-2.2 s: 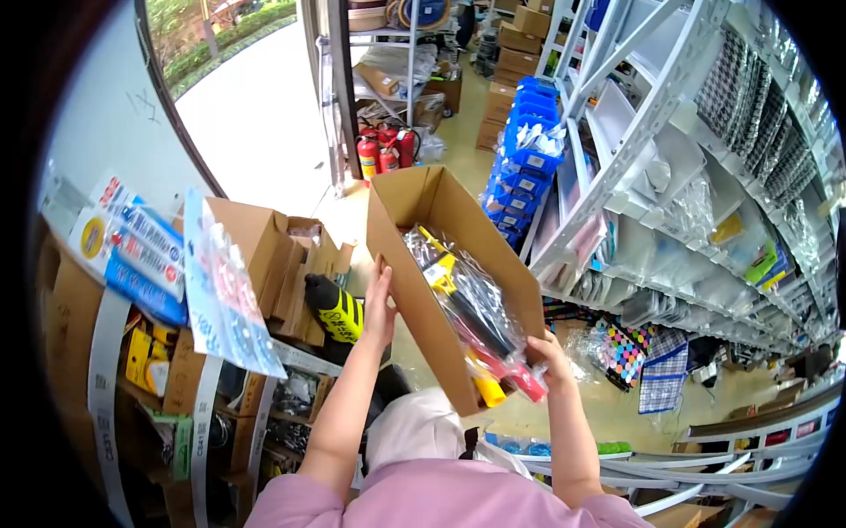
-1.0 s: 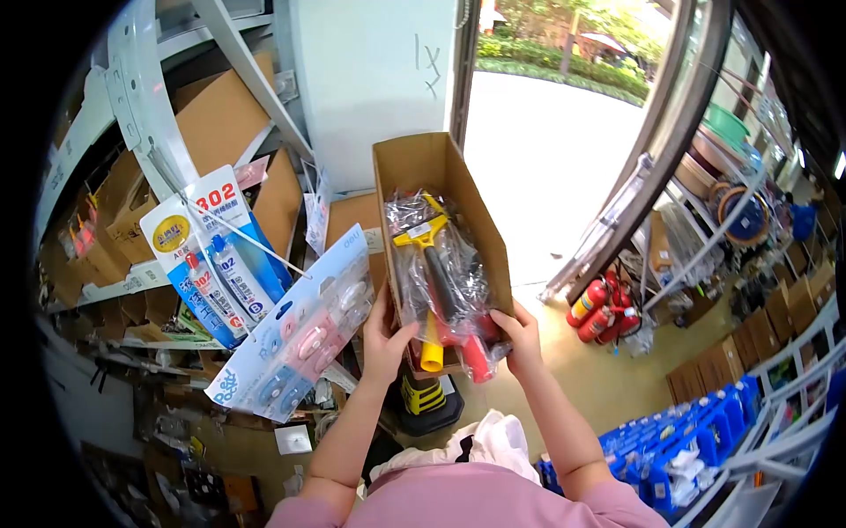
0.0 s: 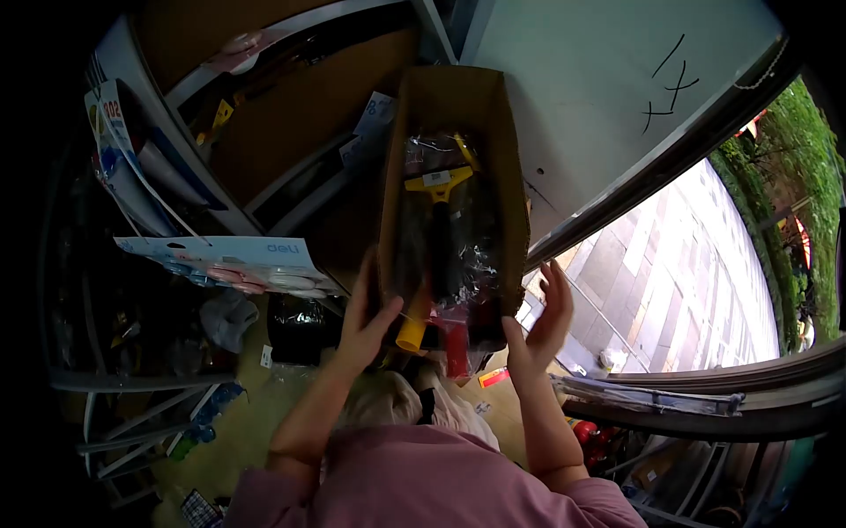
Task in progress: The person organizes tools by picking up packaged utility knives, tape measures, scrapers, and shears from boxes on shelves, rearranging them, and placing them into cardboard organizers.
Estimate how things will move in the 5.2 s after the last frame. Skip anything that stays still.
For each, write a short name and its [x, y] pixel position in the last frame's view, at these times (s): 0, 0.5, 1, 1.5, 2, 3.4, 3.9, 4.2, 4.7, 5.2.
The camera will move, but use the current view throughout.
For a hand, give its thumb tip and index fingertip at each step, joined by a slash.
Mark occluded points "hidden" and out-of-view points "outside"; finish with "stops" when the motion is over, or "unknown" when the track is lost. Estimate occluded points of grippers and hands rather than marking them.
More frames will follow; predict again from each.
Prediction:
bagged yellow and black scraper with label: [440, 218] [449, 203] [479, 246] [354, 256] [351, 258] [392, 224] [388, 222] [449, 215] [461, 208] [486, 199]
bagged yellow and black scraper: hidden hidden hidden [467, 193] [451, 187] [494, 213] [555, 218] [526, 217] [522, 234] [549, 229]
left hand: [401, 305]/[375, 250] [395, 364]/[381, 307] [419, 336]/[430, 283] [350, 322]/[374, 284] [352, 307]/[364, 282] [413, 290]/[427, 251] [384, 294]/[401, 261] [452, 279]/[446, 250] [468, 278]/[465, 245] [503, 304]/[493, 237]
right hand: [498, 313]/[539, 269] [441, 274]/[453, 227] [449, 359]/[481, 330] [486, 257]/[491, 222] [457, 211]/[473, 168] [480, 339]/[508, 306] [540, 314]/[580, 275] [502, 318]/[565, 296] [490, 333]/[556, 318] [510, 334]/[559, 271]

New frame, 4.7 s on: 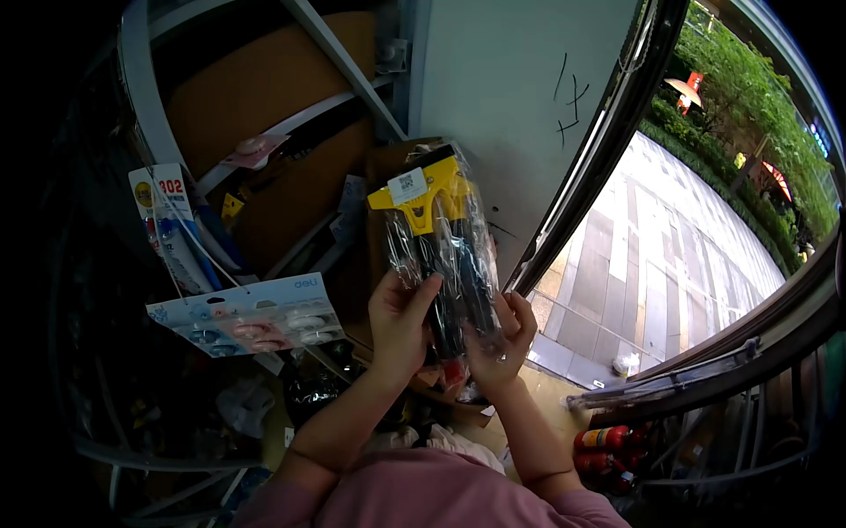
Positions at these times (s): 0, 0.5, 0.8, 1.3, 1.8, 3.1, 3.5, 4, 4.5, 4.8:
bagged yellow and black scraper with label: [427, 244] [445, 232] [460, 179] [541, 199] [572, 268] [571, 282] [570, 286] [556, 297] [533, 312] [535, 318]
bagged yellow and black scraper: [468, 244] [482, 234] [496, 192] [529, 194] [552, 248] [552, 268] [553, 271] [534, 294] [507, 300] [510, 302]
yellow-handled scraper on Deli card: [411, 349] [411, 349] [411, 349] [411, 349] [411, 339] [424, 275] [425, 263] [432, 209] [363, 195] [352, 188]
left hand: [436, 279]/[430, 260] [459, 285]/[444, 246] [480, 240]/[475, 216] [450, 264]/[442, 242] [416, 364]/[399, 336] [434, 208]/[421, 190] [441, 196]/[430, 165] [467, 63]/[431, 44] outside [332, 38]/[317, 8]
right hand: [469, 326]/[510, 296] [478, 313]/[501, 262] [469, 285]/[506, 214] [515, 278]/[541, 237] [557, 311]/[561, 285] [559, 319]/[559, 301] [559, 324]/[562, 304] [548, 342]/[547, 313] [523, 368]/[522, 336] [524, 370]/[524, 338]

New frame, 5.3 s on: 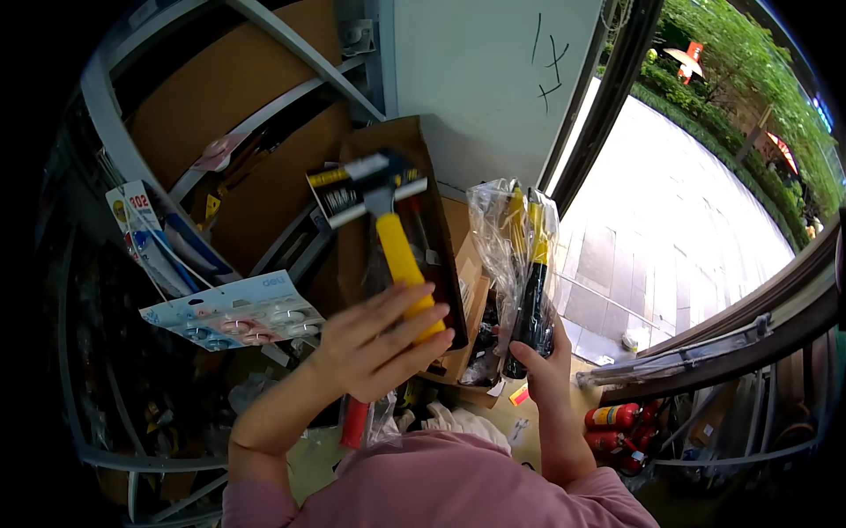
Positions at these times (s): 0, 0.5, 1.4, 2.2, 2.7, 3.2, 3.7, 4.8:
bagged yellow and black scraper with label: [533, 277] [528, 280] [516, 271] [380, 232] [335, 210] [259, 163] [232, 161] [290, 163]
bagged yellow and black scraper: [509, 264] [504, 268] [490, 248] [364, 219] [370, 216] [307, 168] [276, 167] [316, 180]
yellow-handled scraper on Deli card: [390, 238] [395, 297] [401, 264] [346, 256] [367, 318] [289, 265] [246, 282] [285, 278]
bagged red-handled scraper: [357, 416] [357, 416] [357, 416] [357, 416] [357, 416] [375, 362] [385, 295] [381, 315]
left hand: [428, 340]/[442, 331] [409, 372]/[416, 335] [418, 314]/[397, 267] [401, 294]/[376, 250] [368, 247]/[365, 230] [273, 171]/[284, 166] [243, 170]/[266, 166] [321, 187]/[331, 176]
right hand: [515, 345]/[533, 299] [508, 350]/[524, 303] [479, 356]/[511, 297] [380, 338]/[414, 256] [398, 319]/[394, 252] [372, 441]/[357, 425] [439, 354]/[428, 341] [405, 302]/[409, 304]

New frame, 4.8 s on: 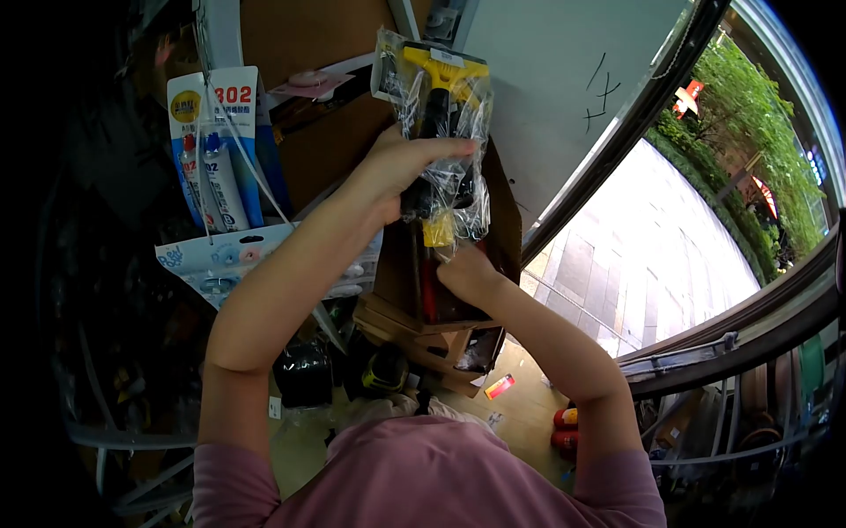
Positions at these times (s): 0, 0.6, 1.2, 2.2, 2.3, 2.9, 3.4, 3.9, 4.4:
bagged yellow and black scraper with label: [436, 116] [428, 96] [432, 95] [461, 158] [461, 162] [455, 138] [453, 133] [441, 127] [443, 129]
bagged yellow and black scraper: [460, 139] [460, 122] [467, 118] [491, 166] [491, 170] [486, 152] [481, 147] [474, 141] [476, 142]
bagged yellow and black scraper: hidden hidden [489, 223] [496, 161] [498, 161] [453, 116] [443, 105] stops
yellow-handled scraper on Deli card: [436, 218] [434, 205] [437, 195] [429, 119] [429, 123] [456, 226] [444, 222] stops
bunch of bagged red-handled scrapers: hidden [477, 255] [506, 297] [506, 297] [506, 297] [466, 259] [459, 257] [439, 261] [422, 290]
left hand: [476, 146]/[466, 140] [467, 126]/[460, 118] [468, 122]/[459, 113] [496, 211]/[475, 177] [490, 195]/[481, 178] [445, 109]/[457, 119] [425, 98]/[449, 104] [427, 94]/[442, 103] [435, 97]/[451, 106]
right hand: [455, 274]/[455, 277] [433, 259]/[448, 227] [504, 211]/[486, 208] [495, 272]/[534, 202] [513, 264]/[539, 200] [433, 298]/[451, 249] [439, 291]/[459, 230] [433, 291]/[454, 236] [414, 271]/[429, 249]

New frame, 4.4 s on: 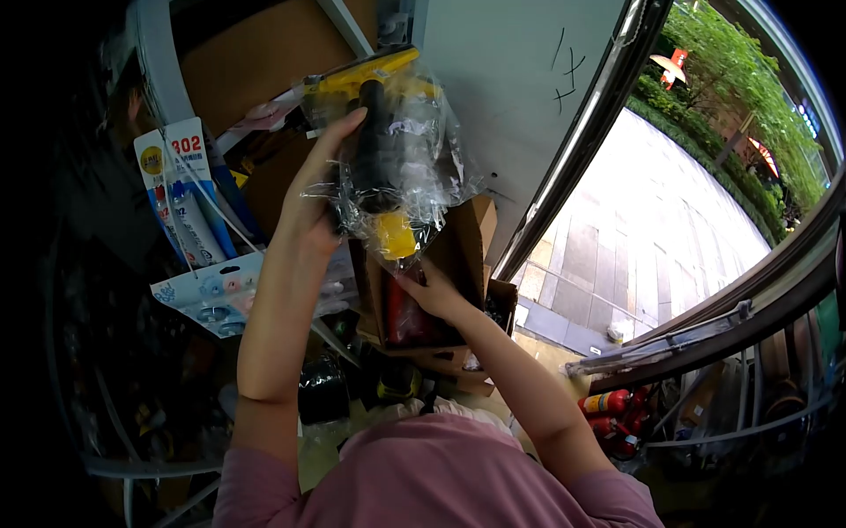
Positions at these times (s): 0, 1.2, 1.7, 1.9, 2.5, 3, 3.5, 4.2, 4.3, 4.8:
bagged yellow and black scraper with label: [377, 139] [392, 161] [335, 128] [321, 133] [346, 145] [401, 181] [448, 260] [429, 264] stops
bagged yellow and black scraper: [412, 145] [424, 161] [386, 121] [374, 124] [390, 139] [420, 189] [452, 255] [445, 261] stops
bagged yellow and black scraper: [374, 116] [409, 146] [355, 92] [343, 98] [365, 114] [418, 173] [457, 254] [453, 262] stops
yellow-handled scraper on Deli card: [393, 227] [407, 244] [373, 209] [366, 213] [377, 224] [390, 263] [426, 256] [421, 268] [421, 265] [433, 256]
bunch of bagged red-handled scrapers: [407, 297] [408, 297] [410, 271] [408, 274] [401, 273] [390, 238] stops
left hand: [359, 110]/[384, 114] [413, 147]/[420, 158] [345, 76]/[366, 79] [336, 83]/[359, 87] [358, 103]/[373, 111] [430, 200]/[404, 185] [459, 283]/[420, 252] [425, 256]/[432, 259] [433, 267]/[434, 264] [438, 279]/[435, 254]
right hand: [397, 280]/[412, 255] [420, 330]/[426, 269] [430, 307]/[449, 262] [428, 308]/[445, 262] [394, 335]/[397, 282] [505, 290]/[502, 273] [461, 309]/[478, 263] [477, 333]/[465, 305] [475, 330]/[468, 315] [473, 314]/[464, 291]

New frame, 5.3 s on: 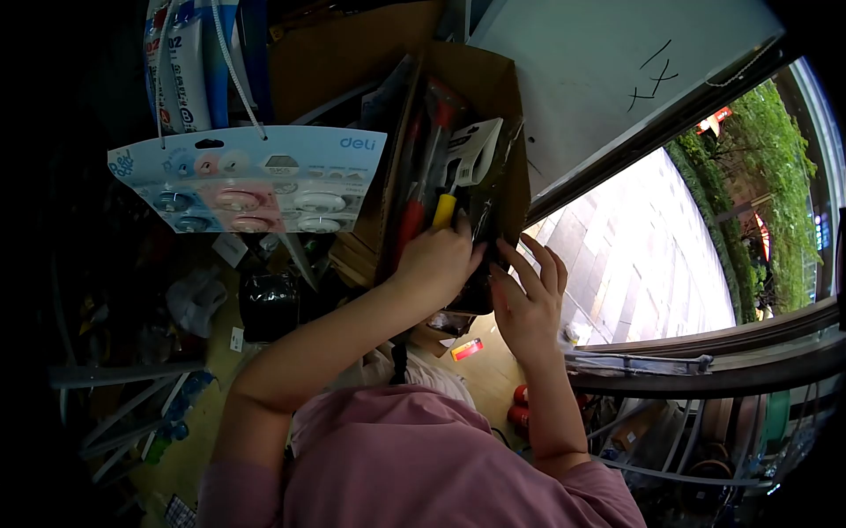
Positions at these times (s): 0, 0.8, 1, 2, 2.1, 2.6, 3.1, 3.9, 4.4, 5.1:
yellow-handled scraper on Deli card: [452, 191] [435, 190] [434, 199] [488, 185] [540, 217] [588, 226] [592, 208] [549, 205] [545, 203] [569, 164]
bunch of bagged red-handled scrapers: [423, 172] [423, 172] [423, 172] [423, 172] [423, 172] [443, 149] [440, 148] [426, 173] [430, 168] [431, 160]
left hand: [472, 239]/[461, 232] [439, 244]/[437, 228] [419, 271]/[421, 241] [481, 302]/[463, 215] [506, 326]/[503, 245] [470, 242]/[464, 178] [437, 227]/[446, 173] [422, 232]/[420, 193] [429, 206]/[429, 195] [459, 246]/[460, 201]
right hand: [498, 280]/[499, 270] [475, 311]/[475, 282] [468, 306]/[456, 279] [511, 287]/[516, 251] [517, 281]/[521, 241] [579, 273]/[562, 236] [581, 257]/[570, 223] [534, 255]/[530, 215] [531, 255]/[527, 216] [574, 210]/[560, 179]

